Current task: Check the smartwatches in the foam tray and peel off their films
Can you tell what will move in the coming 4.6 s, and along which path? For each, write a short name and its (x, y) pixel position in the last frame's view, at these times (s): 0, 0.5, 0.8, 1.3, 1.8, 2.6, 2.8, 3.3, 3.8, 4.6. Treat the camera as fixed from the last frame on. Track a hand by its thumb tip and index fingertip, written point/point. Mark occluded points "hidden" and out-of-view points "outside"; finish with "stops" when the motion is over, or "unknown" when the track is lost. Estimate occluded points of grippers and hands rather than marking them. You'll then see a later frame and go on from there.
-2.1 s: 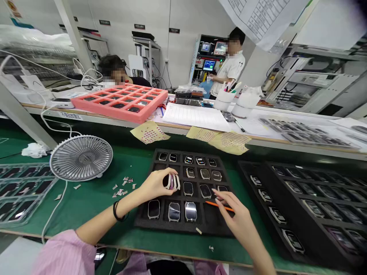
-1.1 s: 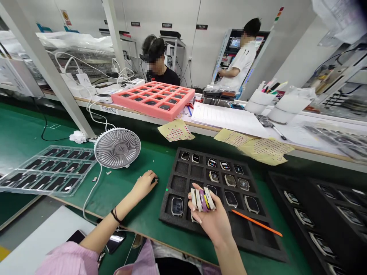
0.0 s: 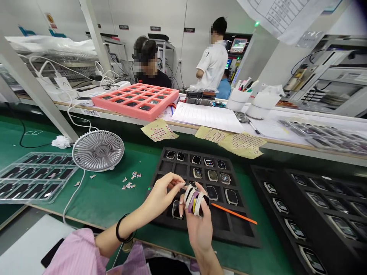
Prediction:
stack of mixed-colour smartwatches: (194, 201) (208, 205) (212, 209) (257, 214) (262, 216) (258, 215) (257, 214) (250, 210) (251, 212) (254, 216)
left hand: (184, 184)/(185, 185) (203, 191)/(198, 193) (210, 193)/(212, 193) (228, 177)/(230, 173) (224, 171)/(223, 163) (227, 183)/(229, 174) (224, 182)/(227, 175) (198, 178)/(201, 173) (183, 159)/(183, 157) (200, 173)/(201, 169)
right hand: (200, 195)/(197, 184) (214, 202)/(213, 187) (220, 206)/(215, 186) (271, 211)/(269, 197) (277, 212)/(271, 198) (274, 212)/(264, 199) (273, 211)/(264, 197) (264, 206)/(255, 194) (265, 208)/(255, 195) (268, 212)/(258, 198)

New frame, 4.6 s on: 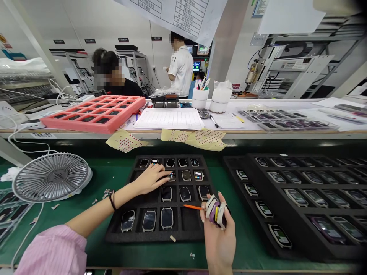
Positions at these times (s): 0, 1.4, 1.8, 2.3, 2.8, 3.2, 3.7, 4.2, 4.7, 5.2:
stack of mixed-colour smartwatches: (216, 212) (210, 215) (173, 210) (156, 207) (150, 207) (141, 208) (143, 208) (143, 206) (139, 216) (139, 211)
left hand: (168, 179)/(172, 174) (142, 163)/(143, 166) (107, 196)/(111, 192) (110, 194)/(113, 195) (107, 193)/(109, 196) (124, 204)/(125, 213) (127, 205)/(126, 216) (129, 200)/(128, 209) (132, 210)/(132, 212) (108, 196)/(114, 194)
right hand: (226, 205)/(220, 193) (220, 206)/(214, 195) (179, 200)/(175, 191) (161, 196)/(156, 190) (154, 196)/(148, 191) (143, 201)/(150, 186) (142, 202)/(154, 186) (143, 201)/(155, 184) (139, 210)/(148, 191) (143, 199)/(141, 191)

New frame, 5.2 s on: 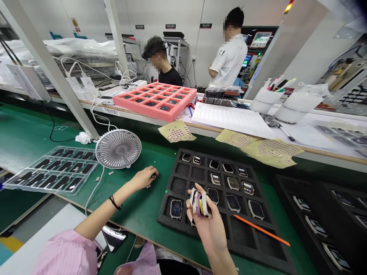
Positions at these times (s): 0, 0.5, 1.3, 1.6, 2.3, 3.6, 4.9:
stack of mixed-colour smartwatches: (200, 204) (196, 200) (192, 209) (187, 210) (193, 203) (184, 213) (194, 208)
left hand: (153, 176)/(157, 175) (173, 182)/(175, 183) (188, 211)/(190, 212) (184, 213)/(183, 202) (151, 174)/(152, 174) (182, 204)/(188, 208) (196, 221)/(205, 191)
right hand: (206, 193)/(198, 184) (200, 190)/(189, 185) (192, 195)/(186, 200) (189, 197)/(181, 201) (197, 192)/(187, 186) (185, 196)/(175, 202) (193, 201)/(192, 184)

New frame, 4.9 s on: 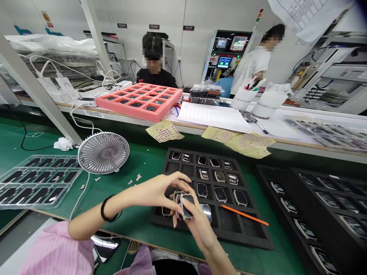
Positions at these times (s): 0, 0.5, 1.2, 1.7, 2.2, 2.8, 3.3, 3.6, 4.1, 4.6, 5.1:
stack of mixed-colour smartwatches: (183, 205) (190, 194) (191, 201) (213, 199) (216, 203) stops
silver smartwatch: hidden hidden hidden (166, 172) (172, 154) stops
left hand: (185, 216)/(192, 187) (182, 194)/(196, 185) (191, 214)/(201, 193) (177, 167)/(175, 166) (175, 156)/(178, 153) (175, 154)/(180, 159) (174, 153)/(177, 157) stops
right hand: (182, 197)/(181, 182) (183, 195)/(198, 174) (185, 205)/(186, 195) (211, 196)/(206, 187) (211, 201)/(209, 191) stops

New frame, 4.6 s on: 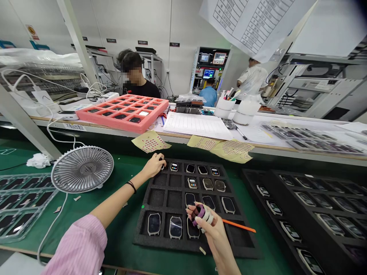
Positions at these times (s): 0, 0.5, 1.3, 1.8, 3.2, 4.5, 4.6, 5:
stack of mixed-colour smartwatches: (202, 215) (203, 216) (202, 216) (203, 216) (203, 216) (206, 193) (198, 185) (178, 177)
silver smartwatch: (162, 166) (162, 166) (162, 165) (162, 166) (162, 165) (162, 165) (162, 165) (163, 178)
left hand: (162, 163)/(164, 167) (162, 163)/(165, 166) (162, 162)/(165, 166) (162, 163)/(165, 166) (162, 162)/(165, 166) (162, 162)/(165, 166) (161, 163)/(165, 167) (165, 180)/(169, 175)
right hand: (198, 215)/(195, 202) (198, 216)/(195, 203) (197, 215)/(194, 202) (198, 214)/(195, 202) (197, 214)/(195, 202) (199, 194)/(195, 184) (193, 184)/(190, 177) (173, 175)/(173, 173)

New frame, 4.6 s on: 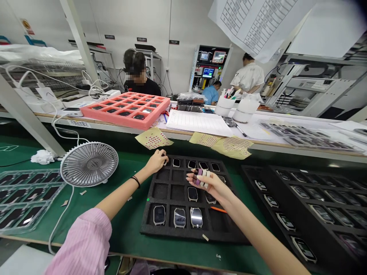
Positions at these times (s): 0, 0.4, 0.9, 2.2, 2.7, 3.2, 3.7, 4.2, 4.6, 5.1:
stack of mixed-colour smartwatches: (201, 178) (182, 171) (174, 176) hidden hidden hidden hidden hidden hidden hidden
orange plastic stick: (221, 210) (221, 210) (221, 210) (221, 210) (221, 210) (244, 219) (241, 229) (244, 229) stops
silver smartwatch: (165, 161) (166, 173) hidden (165, 175) stops
stack of silver smartwatches: hidden hidden hidden hidden (193, 194) (206, 191) (216, 197) (236, 197) (236, 197) (204, 220)
left hand: (164, 159)/(168, 163) (168, 175)/(172, 171) (176, 182)/(178, 169) (166, 177)/(169, 168) (194, 203)/(197, 192) (207, 200)/(210, 186) (216, 204)/(219, 190) (236, 205)/(239, 196) (237, 206)/(242, 192) (202, 231)/(204, 209)
right hand: (197, 176)/(193, 171) (177, 169)/(176, 168) (172, 172)/(172, 173) (211, 176)/(208, 177) (217, 197)/(213, 198) (231, 211)/(224, 210) (233, 223)/(223, 224) (252, 248)/(243, 237) (268, 255)/(261, 251) (250, 248)/(246, 245)

